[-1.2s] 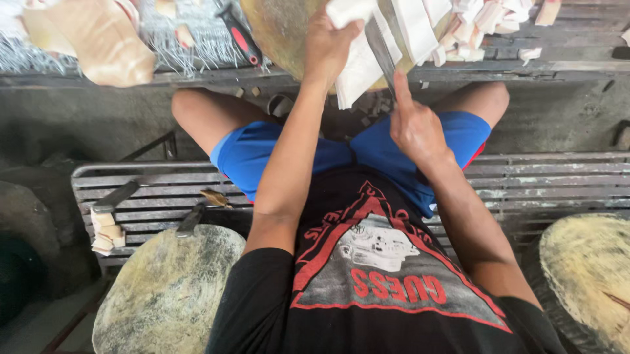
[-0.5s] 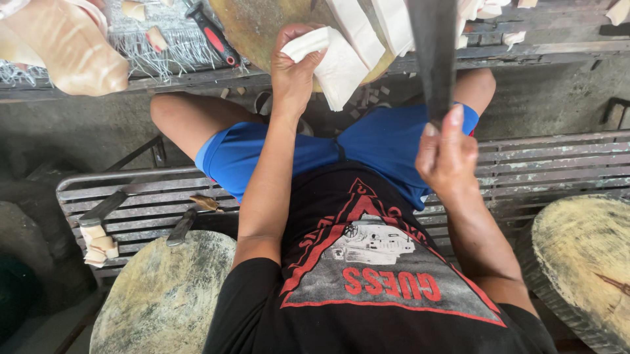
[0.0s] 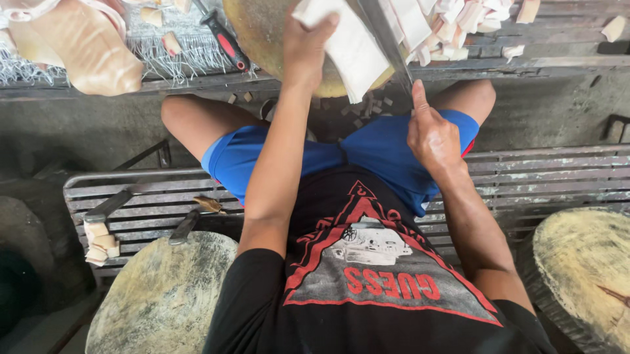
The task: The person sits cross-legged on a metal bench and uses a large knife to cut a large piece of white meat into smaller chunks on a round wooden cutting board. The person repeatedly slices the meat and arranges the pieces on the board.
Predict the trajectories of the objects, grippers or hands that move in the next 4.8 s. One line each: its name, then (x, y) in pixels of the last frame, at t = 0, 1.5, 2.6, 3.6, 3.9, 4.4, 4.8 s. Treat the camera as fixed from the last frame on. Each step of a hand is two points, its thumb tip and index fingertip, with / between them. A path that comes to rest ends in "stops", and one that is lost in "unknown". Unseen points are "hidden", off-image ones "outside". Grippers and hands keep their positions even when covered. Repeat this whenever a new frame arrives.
large knife with wooden handle: (387, 41) (365, 49) (380, 52) (501, 31) (485, 21) (470, 14) (476, 16)
slab of white meat: (349, 47) (351, 54) (324, 43) outside hidden hidden hidden
bunch of white meat strips: (408, 22) (408, 22) (408, 22) (408, 22) (420, 10) outside outside
left hand: (334, 20)/outside (355, 9)/outside (320, 43)/(300, 28) (346, 15)/outside (367, 3)/outside outside outside
right hand: (415, 117)/(421, 80) (378, 87)/(381, 45) (421, 122)/(420, 87) (465, 105)/(504, 74) (453, 100)/(489, 68) (445, 99)/(476, 64) (447, 97)/(482, 60)

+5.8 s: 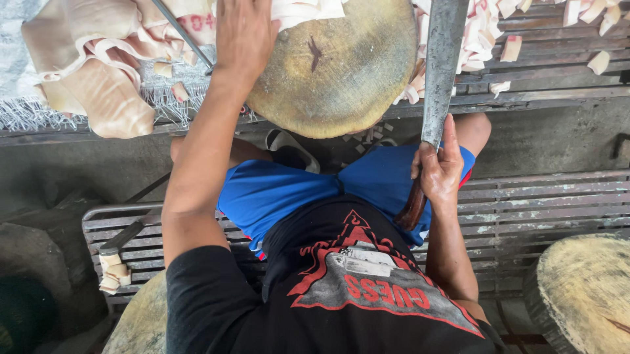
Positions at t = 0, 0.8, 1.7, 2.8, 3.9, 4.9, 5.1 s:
large knife with wooden handle: (440, 79) (439, 83) (416, 80) (416, 84) (375, 93) (350, 99) (379, 88)
bunch of white meat strips: (300, 10) (294, 24) (265, 28) stops
strip of white meat: hidden (291, 36) (373, 77) (346, 93) (342, 92) (333, 96) (329, 96)
left hand: (273, 24)/outside (271, 41)/(268, 27) (358, 100)/(364, 71) (317, 117)/(330, 90) (317, 111)/(330, 94) (319, 107)/(324, 99) (306, 92)/(307, 84)
right hand: (426, 146)/(452, 114) (426, 150)/(453, 117) (428, 148)/(443, 119) (429, 157)/(442, 128) (405, 163)/(406, 134) (400, 174)/(393, 143) (410, 169)/(415, 138)

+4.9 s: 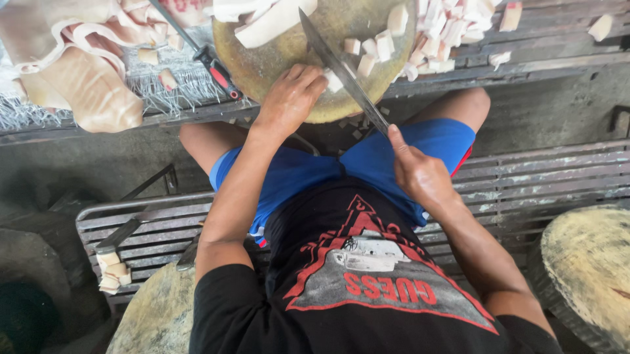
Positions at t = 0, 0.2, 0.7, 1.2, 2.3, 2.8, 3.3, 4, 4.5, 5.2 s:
large knife with wooden handle: (350, 83) (381, 68) (459, 32) (446, 54) (388, 66) (392, 65) (409, 65) (355, 79) (365, 88) (468, 47)
strip of white meat: (276, 22) (276, 22) (292, 18) (380, 57) (376, 70) (364, 74) (363, 78) (367, 66) (367, 66) hidden
left hand: (318, 93)/(323, 84) (304, 77)/(304, 68) (276, 49)/(266, 27) (348, 82)/(360, 61) (328, 104)/(339, 88) (328, 102)/(340, 86) (333, 97)/(343, 81) (317, 79)/(319, 67) (271, 24)/outside (283, 26)/(283, 12)
right hand: (405, 160)/(398, 127) (416, 153)/(421, 121) (467, 91)/(479, 56) (447, 122)/(466, 85) (428, 149)/(427, 115) (431, 147)/(432, 114) (437, 147)/(443, 116) (407, 161)/(402, 128) (424, 158)/(416, 129) (469, 108)/(483, 76)

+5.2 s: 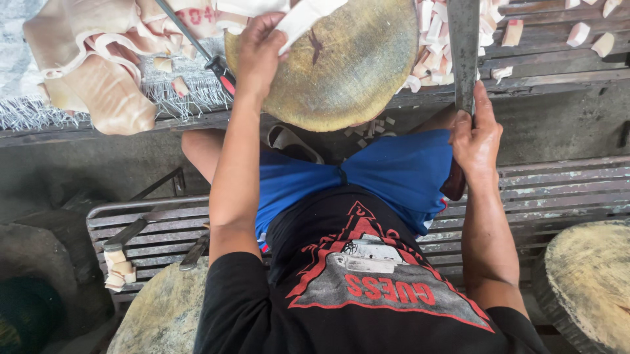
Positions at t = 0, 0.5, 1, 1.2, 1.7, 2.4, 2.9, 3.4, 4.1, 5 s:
large knife with wooden handle: (465, 54) (456, 69) (412, 64) (452, 77) (394, 74) (423, 74) (420, 76) (364, 82) (411, 55) (465, 78)
strip of white meat: (305, 17) (357, 83) (357, 84) (359, 84) (354, 87) (349, 86) (349, 87) (344, 93) hidden hidden
strip of white meat: (246, 6) (246, 6) (246, 6) (246, 6) (246, 6) (246, 6) (246, 6) (246, 6) (265, 19) (364, 83)
left hand: (284, 34)/(284, 21) (333, 97)/(335, 81) (330, 109)/(329, 88) (333, 108)/(330, 88) (336, 107)/(333, 87) (340, 104)/(336, 86) (344, 101)/(338, 86) (340, 104)/(323, 81) (267, 14)/(229, 13) (350, 112)/(358, 75)
right hand: (466, 114)/(480, 82) (458, 136)/(477, 105) (441, 150)/(448, 118) (444, 146)/(461, 122) (424, 152)/(427, 121) (438, 149)/(452, 124) (426, 156)/(422, 131) (409, 166)/(409, 135) (444, 125)/(446, 94) (451, 147)/(480, 126)

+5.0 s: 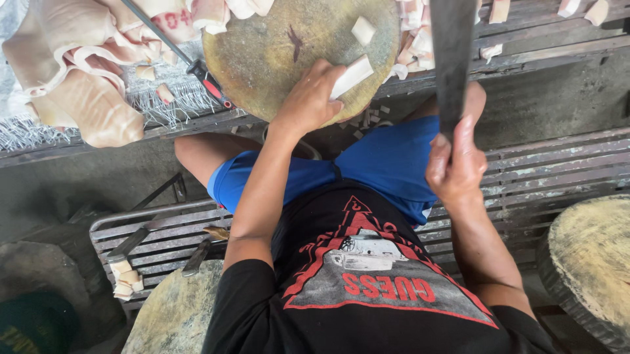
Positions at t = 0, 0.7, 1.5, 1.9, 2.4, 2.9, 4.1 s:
large knife with wooden handle: (453, 64) (368, 67) (356, 71) (337, 82) (344, 85) (416, 34) (396, 61)
strip of white meat: (348, 77) (333, 82) (328, 85) (325, 89) hidden hidden hidden
left hand: (339, 106)/(345, 67) (308, 102)/(316, 93) (309, 97)/(316, 90) (308, 94)/(312, 90) (264, 13)/outside outside (296, 117)/(293, 94)
right hand: (443, 137)/(470, 113) (417, 151)/(414, 120) (409, 153)/(404, 122) (400, 158)/(392, 127) (412, 151)/(401, 122) (443, 100)/(444, 68) (428, 145)/(433, 117)

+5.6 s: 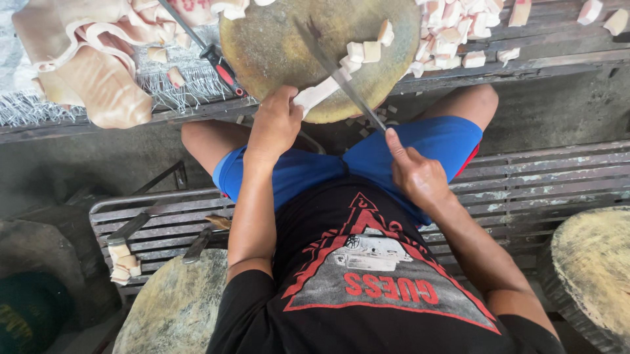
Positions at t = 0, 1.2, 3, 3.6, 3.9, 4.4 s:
large knife with wooden handle: (345, 85) (344, 89) (404, 17) (420, 38) (418, 45) (471, 50)
wide strip of white meat: hidden hidden outside (350, 42) (345, 56) (354, 58)
left hand: (300, 107)/(293, 91) (316, 98)/(304, 90) outside (338, 77)/(340, 43) (353, 55)/(348, 30) (343, 59)/(333, 33)
right hand: (403, 159)/(398, 128) (399, 163)/(393, 133) (413, 91)/(423, 51) (428, 121)/(443, 83) (429, 124)/(442, 88) (452, 127)/(477, 101)

